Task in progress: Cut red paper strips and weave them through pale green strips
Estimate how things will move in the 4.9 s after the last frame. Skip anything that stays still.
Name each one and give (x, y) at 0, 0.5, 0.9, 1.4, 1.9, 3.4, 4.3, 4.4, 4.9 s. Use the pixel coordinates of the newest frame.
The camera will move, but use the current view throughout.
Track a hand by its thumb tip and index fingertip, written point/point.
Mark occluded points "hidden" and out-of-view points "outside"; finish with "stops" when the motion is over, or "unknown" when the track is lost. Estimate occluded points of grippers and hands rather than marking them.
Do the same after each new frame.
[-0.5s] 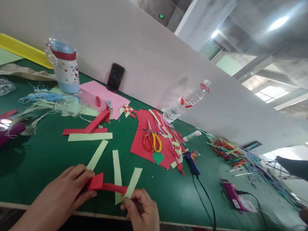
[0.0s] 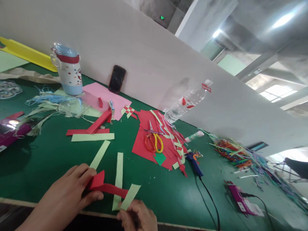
folded red paper strip: (107, 188) (98, 188) (81, 186) (100, 194) (104, 196) (101, 188) (100, 188) (102, 190) (104, 190)
folded pale green paper strip: (117, 177) (108, 176) (100, 175) (97, 169) (99, 165) (104, 159) (99, 156) stops
left hand: (102, 190)/(96, 179) (89, 190)/(91, 186) (85, 188)/(89, 188) (82, 190)/(90, 186) (77, 185)/(82, 187) (72, 209)/(91, 191) (74, 216)/(94, 187) (74, 218)/(94, 187) (72, 214)/(93, 189)

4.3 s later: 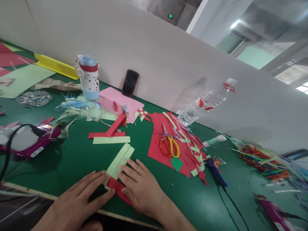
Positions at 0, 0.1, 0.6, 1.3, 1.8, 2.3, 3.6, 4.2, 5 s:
folded red paper strip: (120, 192) (122, 194) (124, 194) (123, 195) (115, 216) (109, 183) (119, 160) (116, 160) (118, 159)
folded pale green paper strip: (123, 163) (124, 163) (123, 162) (123, 163) (123, 175) (127, 174) (145, 184) (145, 184) (146, 186)
folded pale green paper strip: (117, 161) (117, 161) (117, 160) (117, 161) (117, 173) (126, 171) (143, 176) (143, 175) (143, 179)
left hand: (97, 217)/(115, 191) (97, 219)/(114, 191) (95, 215)/(114, 193) (100, 218)/(115, 188) (94, 221)/(111, 211) (99, 182)/(98, 177) (120, 171)/(118, 174) (122, 172)/(119, 174) (116, 172)/(119, 175)
right hand: (121, 189)/(117, 175) (121, 187)/(117, 174) (123, 184)/(118, 173) (122, 188)/(119, 172) (116, 218)/(110, 198) (160, 191)/(148, 180) (130, 176)/(126, 181) (130, 178)/(128, 176) (130, 174)/(126, 177)

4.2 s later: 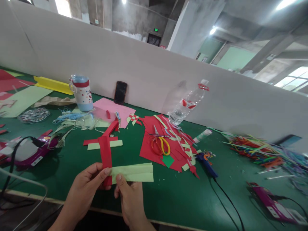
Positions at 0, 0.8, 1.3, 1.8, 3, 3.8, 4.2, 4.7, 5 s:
folded red paper strip: (106, 159) (109, 158) (109, 159) (105, 161) (128, 169) (125, 168) (120, 164) (125, 176) (124, 184)
folded pale green paper strip: (132, 177) (134, 180) (134, 180) (119, 186) (126, 202) (124, 207) (119, 197) (114, 159) (114, 162)
folded pale green paper strip: (130, 169) (131, 173) (131, 173) (119, 176) (131, 197) (126, 201) (121, 191) (110, 158) (108, 160)
left hand: (111, 168)/(110, 171) (106, 169)/(111, 173) (109, 171)/(111, 172) (102, 172)/(100, 179) (113, 186)/(115, 188) (114, 180)/(108, 195) (107, 173)/(106, 182) (96, 184)/(107, 176) (98, 186)/(109, 182)
right hand: (118, 172)/(119, 173) (118, 169)/(116, 174) (120, 169)/(119, 172) (149, 157)/(149, 155) (117, 177)/(117, 182) (111, 191)/(111, 189) (119, 192)/(119, 195) (141, 161)/(136, 153) (139, 170)/(132, 163)

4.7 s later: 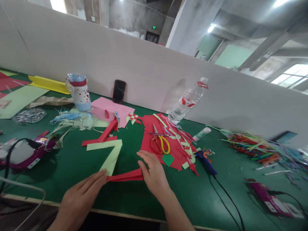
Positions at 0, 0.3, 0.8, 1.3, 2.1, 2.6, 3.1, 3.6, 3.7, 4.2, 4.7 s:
folded red paper strip: (125, 176) (124, 184) (114, 184) (113, 184) (112, 184) (113, 185) (115, 185) (123, 184) stops
folded pale green paper strip: (114, 159) (114, 162) (112, 163) (112, 163) (111, 162) (112, 163) (113, 162) (110, 166) (110, 166) (111, 162) (112, 163)
folded pale green paper strip: (104, 145) (104, 145) (104, 145) (104, 145) (104, 145) (104, 145) (104, 145) (104, 145) (104, 145) (103, 146) (114, 143)
left hand: (96, 185)/(106, 177) (97, 187)/(109, 182) (100, 192)/(106, 179) (96, 199)/(107, 187) (97, 201)/(107, 189) (96, 204)/(106, 187) (101, 220)/(109, 185) (101, 200)/(110, 184) (101, 200)/(110, 184) (99, 215)/(109, 183) (99, 206)/(110, 182)
right hand: (141, 160)/(136, 152) (139, 170)/(132, 163) (121, 190)/(114, 187) (121, 191)/(112, 188) (111, 182)/(110, 170) (108, 190)/(110, 170) (109, 185)/(109, 169) (105, 172)/(104, 155) (107, 166)/(106, 152) (118, 141)/(115, 139) (129, 143)/(128, 142)

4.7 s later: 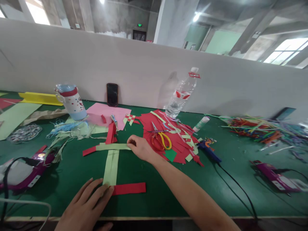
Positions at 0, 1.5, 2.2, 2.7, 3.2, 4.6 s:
folded pale green paper strip: (114, 147) (131, 152) (130, 152) stops
left hand: (108, 213)/(115, 188) (104, 193)/(111, 180) (110, 193)/(117, 191) (113, 193)/(117, 186) stops
right hand: (129, 145)/(128, 145) (137, 157)/(135, 155) (138, 159)/(134, 159) stops

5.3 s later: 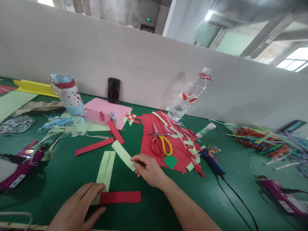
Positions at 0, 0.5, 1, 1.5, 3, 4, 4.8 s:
folded red paper strip: (120, 198) (120, 197) (119, 197) (119, 197) (118, 198) (121, 194) (84, 190)
folded pale green paper strip: (124, 156) (125, 154) (124, 155) (124, 155) (148, 173) (143, 172) (137, 171)
left hand: (100, 201)/(106, 187) (97, 203)/(104, 187) (99, 202)/(106, 191) (104, 203)/(109, 193) (104, 197)/(107, 196) (107, 201)/(110, 193) (102, 197)/(95, 202)
right hand: (132, 164)/(129, 161) (135, 167)/(131, 160) (130, 200)/(127, 196) (128, 193)/(126, 183) (148, 191)/(153, 201) (141, 184)/(138, 188) (137, 185)/(134, 180)

